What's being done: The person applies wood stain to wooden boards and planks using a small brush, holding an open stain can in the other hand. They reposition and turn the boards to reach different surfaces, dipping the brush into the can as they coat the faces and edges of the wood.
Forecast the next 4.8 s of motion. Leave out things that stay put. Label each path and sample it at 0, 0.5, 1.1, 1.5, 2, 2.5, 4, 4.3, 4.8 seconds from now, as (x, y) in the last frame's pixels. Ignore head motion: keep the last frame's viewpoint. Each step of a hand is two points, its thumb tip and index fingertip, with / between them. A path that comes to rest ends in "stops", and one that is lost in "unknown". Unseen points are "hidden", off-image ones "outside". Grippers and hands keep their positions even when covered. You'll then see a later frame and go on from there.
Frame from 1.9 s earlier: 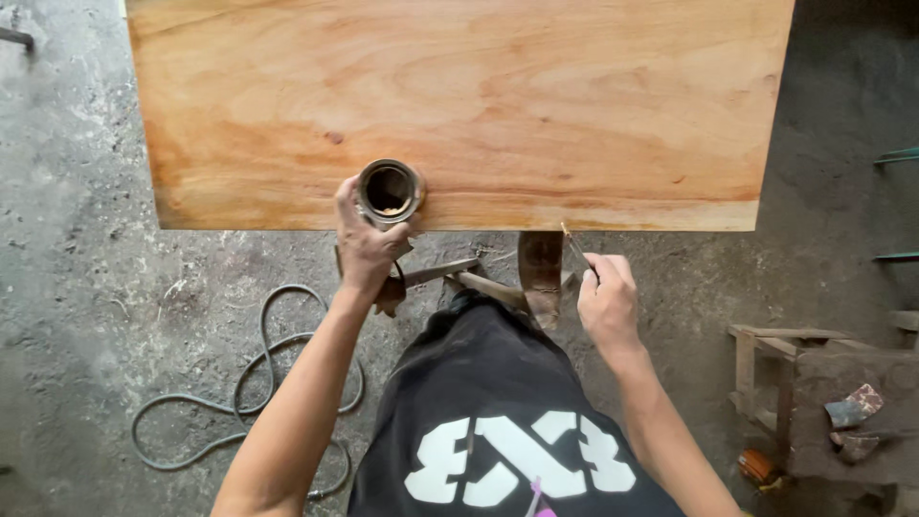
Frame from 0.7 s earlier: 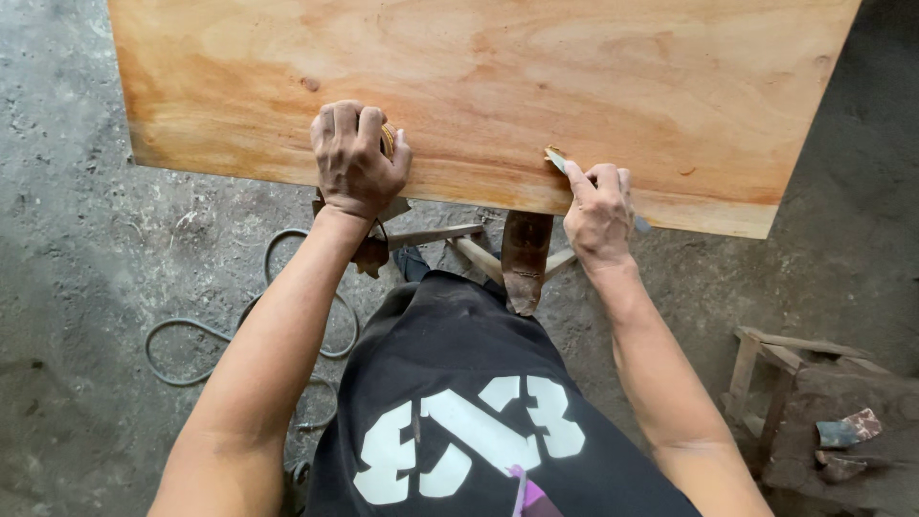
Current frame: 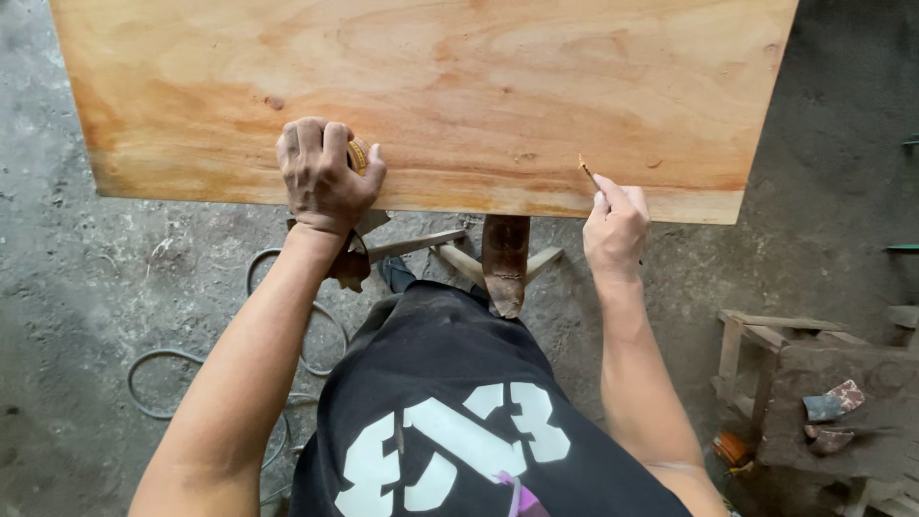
small open tin can with yellow label: (340, 154) (338, 152) (328, 155) (325, 155) (329, 156) (416, 121) stops
thin metal putty knife: (599, 185) (586, 187) (683, 253) (694, 258) (694, 245) (742, 151) (712, 105) (700, 102) (702, 99)
left hand: (375, 149)/(348, 143) (372, 146)/(346, 139) (343, 157)/(324, 135) (335, 154)/(320, 138) (357, 158)/(321, 120) (439, 121)/(417, 90) (444, 122)/(424, 96) stops
right hand: (597, 193)/(594, 175) (582, 198)/(576, 179) (674, 247)/(678, 226) (687, 249)/(692, 225) (688, 240)/(691, 221) (744, 144)/(751, 120) (714, 99)/(712, 76) (714, 98)/(713, 72) (726, 98)/(725, 73)

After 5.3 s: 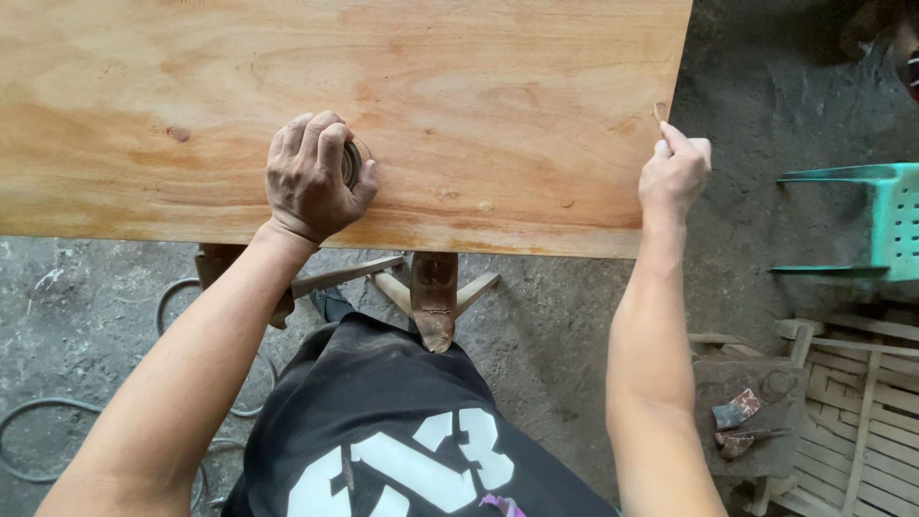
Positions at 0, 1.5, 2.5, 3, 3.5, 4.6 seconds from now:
small open tin can with yellow label: (342, 161) (346, 161) (345, 158) (347, 154) (303, 166) (382, 229)
thin metal putty knife: (665, 134) (612, 156) (619, 149) (579, 153) (591, 128) (417, 246)
left hand: (366, 161)/(345, 135) (370, 160)/(347, 133) (374, 157)/(353, 130) (377, 158)/(354, 124) (332, 189)/(293, 131) (392, 256)/(366, 206)
right hand: (655, 136)/(656, 114) (609, 160)/(605, 137) (609, 160)/(608, 132) (586, 151)/(581, 126) (578, 108)/(574, 107) (439, 254)/(438, 250)

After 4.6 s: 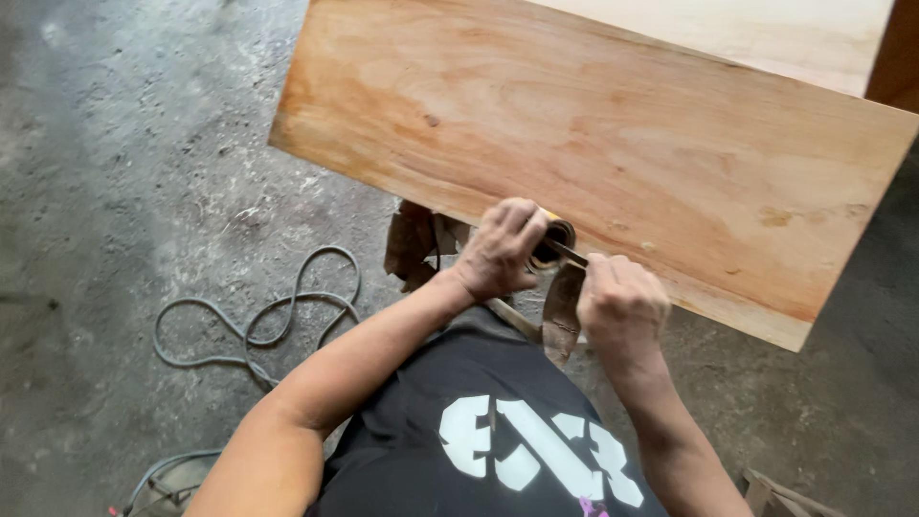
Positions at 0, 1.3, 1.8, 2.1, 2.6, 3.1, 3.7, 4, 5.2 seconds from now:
small open tin can with yellow label: (546, 238) (356, 192) (266, 171) (269, 139) (316, 103) (322, 110) (327, 113) (330, 113) (331, 120)
thin metal putty knife: (577, 258) (432, 239) (448, 196) (466, 205) (439, 210) (450, 198) (459, 201) (454, 204) (395, 188)
left hand: (542, 265)/(543, 214) (358, 220)/(340, 162) (282, 198)/(251, 147) (282, 168)/(253, 111) (318, 133)/(303, 74) (322, 141)/(310, 81) (325, 143)/(313, 82) (328, 146)/(315, 84) (328, 155)/(317, 87)
right hand: (594, 272)/(595, 269) (440, 253)/(445, 242) (450, 205)/(446, 187) (465, 213)/(461, 191) (435, 217)/(440, 198) (444, 210)/(452, 194) (446, 211)/(451, 193) (444, 214)/(449, 199) (392, 192)/(397, 177)

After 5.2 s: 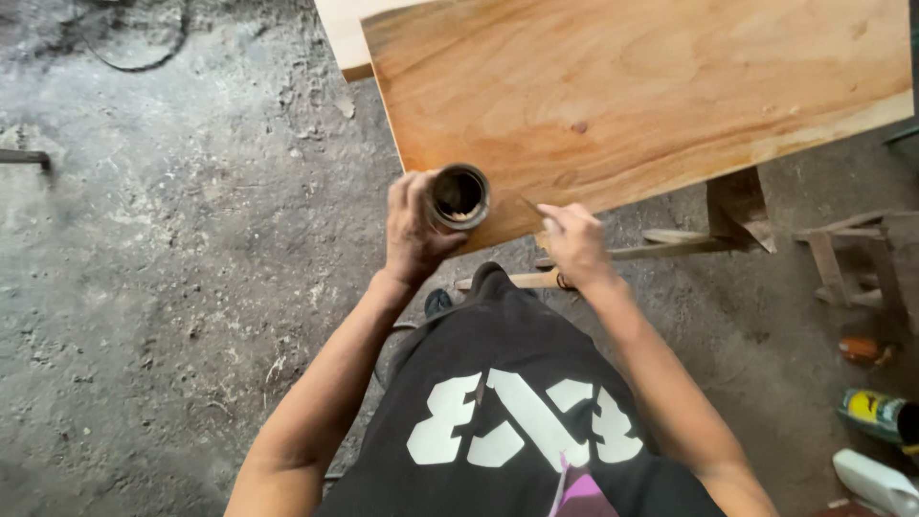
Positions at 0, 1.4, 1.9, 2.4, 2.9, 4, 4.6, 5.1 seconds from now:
small open tin can with yellow label: (458, 197) (479, 188) (480, 194) (485, 200) stops
thin metal putty knife: (547, 215) (575, 199) (600, 179) (596, 155) (587, 149) (577, 161) (590, 156) (550, 119)
left hand: (463, 232)/(435, 174) (486, 224)/(458, 165) (506, 213)/(496, 160) (507, 201)/(500, 169) (508, 199)/(503, 170) stops
right hand: (548, 220)/(539, 205) (595, 204)/(595, 195) (606, 187)/(600, 168) (598, 165)/(589, 148) (583, 165)/(574, 148) (586, 168)/(581, 149) (590, 165)/(583, 148) (544, 124)/(534, 104)

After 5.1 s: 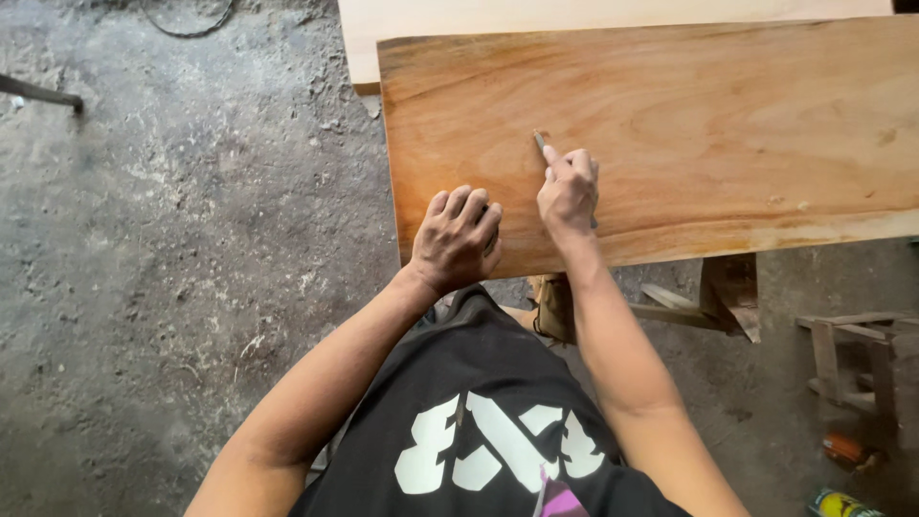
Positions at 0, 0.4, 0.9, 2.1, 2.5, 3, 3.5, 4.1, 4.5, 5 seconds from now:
small open tin can with yellow label: (472, 234) (476, 236) (479, 238) (438, 197) (427, 126) (420, 129) stops
thin metal putty knife: (554, 164) (560, 154) (550, 174) (565, 225) (535, 129) (524, 113) (492, 123) (516, 125) (530, 118) (517, 80)
left hand: (497, 237)/(494, 212) (498, 236)/(497, 212) (502, 240)/(501, 212) (458, 198)/(446, 166) (455, 126)/(439, 110) (446, 126)/(432, 109) stops
right hand: (548, 167)/(542, 146) (549, 164)/(543, 142) (561, 173)/(554, 155) (571, 228)/(566, 211) (529, 122)/(523, 109) (510, 115)/(496, 97) (493, 118)/(470, 97) (512, 116)/(500, 95) (533, 112)/(522, 102) (519, 79)/(509, 58)

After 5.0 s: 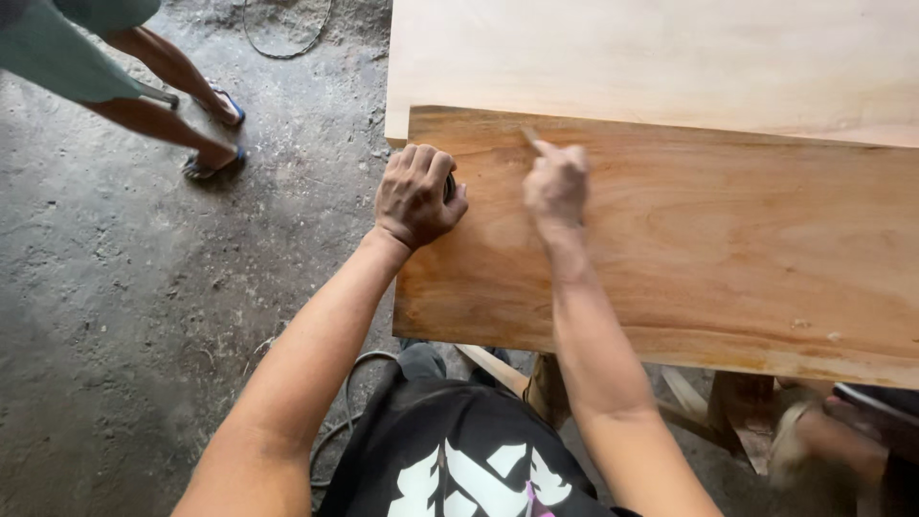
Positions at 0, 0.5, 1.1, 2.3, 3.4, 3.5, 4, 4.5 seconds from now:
small open tin can with yellow label: (437, 185) (437, 189) (437, 188) (430, 181) (468, 264) (458, 267) (469, 273) (490, 288)
thin metal putty knife: (546, 152) (573, 154) (541, 158) (604, 192) (575, 429) (565, 432) (505, 342) hidden
left hand: (460, 186)/(447, 169) (461, 188)/(449, 172) (461, 189)/(448, 172) (454, 182)/(442, 164) (482, 287)/(477, 238) (458, 265)/(459, 233) (470, 315)/(461, 235) (499, 334)/(511, 278)
right hand: (548, 152)/(542, 131) (566, 145)/(557, 128) (544, 156)/(534, 127) (609, 189)/(606, 179) (577, 447)/(588, 425) (564, 448)/(575, 424) (523, 381)/(526, 357) (504, 326)/(511, 319)

